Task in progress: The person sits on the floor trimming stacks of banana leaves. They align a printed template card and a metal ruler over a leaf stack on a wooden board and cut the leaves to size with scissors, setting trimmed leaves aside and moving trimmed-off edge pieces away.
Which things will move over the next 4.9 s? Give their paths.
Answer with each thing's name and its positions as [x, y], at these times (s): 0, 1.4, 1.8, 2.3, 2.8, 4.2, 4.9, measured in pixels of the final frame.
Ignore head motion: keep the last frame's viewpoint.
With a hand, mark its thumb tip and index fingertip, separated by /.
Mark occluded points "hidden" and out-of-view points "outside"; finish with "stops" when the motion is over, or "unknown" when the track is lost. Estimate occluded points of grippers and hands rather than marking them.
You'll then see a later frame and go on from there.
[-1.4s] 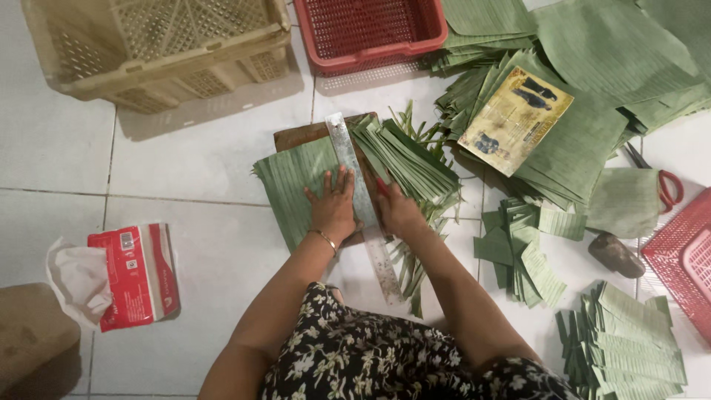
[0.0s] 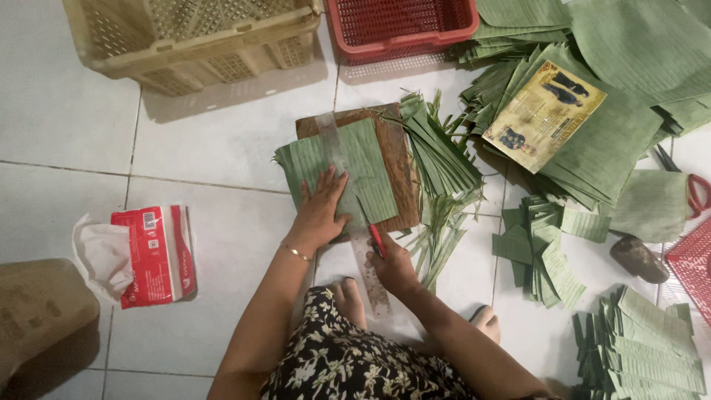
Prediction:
metal ruler: [352, 214] [351, 213] [351, 213] [350, 212] [352, 212] [369, 209] [370, 209]
red-handled knife: [374, 234] [390, 166] [395, 160] [390, 159] [396, 156] [420, 151] [419, 151]
square stack of banana leaves: [339, 178] [339, 176] [340, 176] [339, 176] [339, 176] [354, 172] [354, 172]
left hand: [348, 217]/[345, 170] [348, 236]/[343, 176] [348, 237]/[342, 176] [348, 237]/[342, 176] [349, 237]/[342, 176] [367, 233]/[364, 173] [367, 233]/[364, 172]
right hand: [369, 255]/[372, 240] [383, 184]/[390, 183] [389, 176]/[390, 178] [384, 177]/[387, 180] [382, 183]/[386, 174] [400, 175]/[412, 170] [400, 174]/[413, 169]

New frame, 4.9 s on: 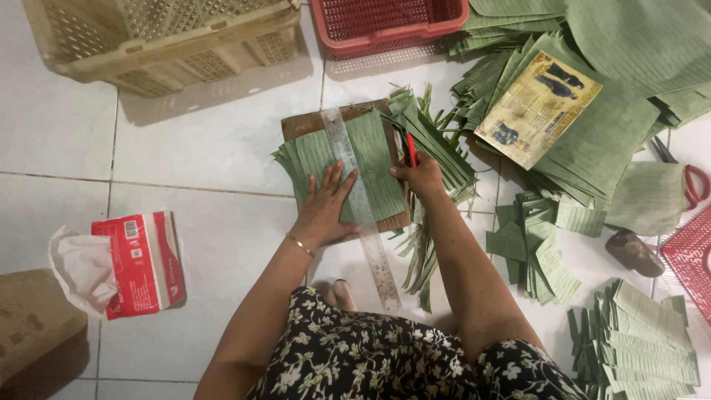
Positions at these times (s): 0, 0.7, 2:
red-handled knife: [411, 148] [472, 144] [358, 154]
right hand: [391, 171]/[405, 166] [455, 150]/[458, 153] [354, 167]/[368, 163]

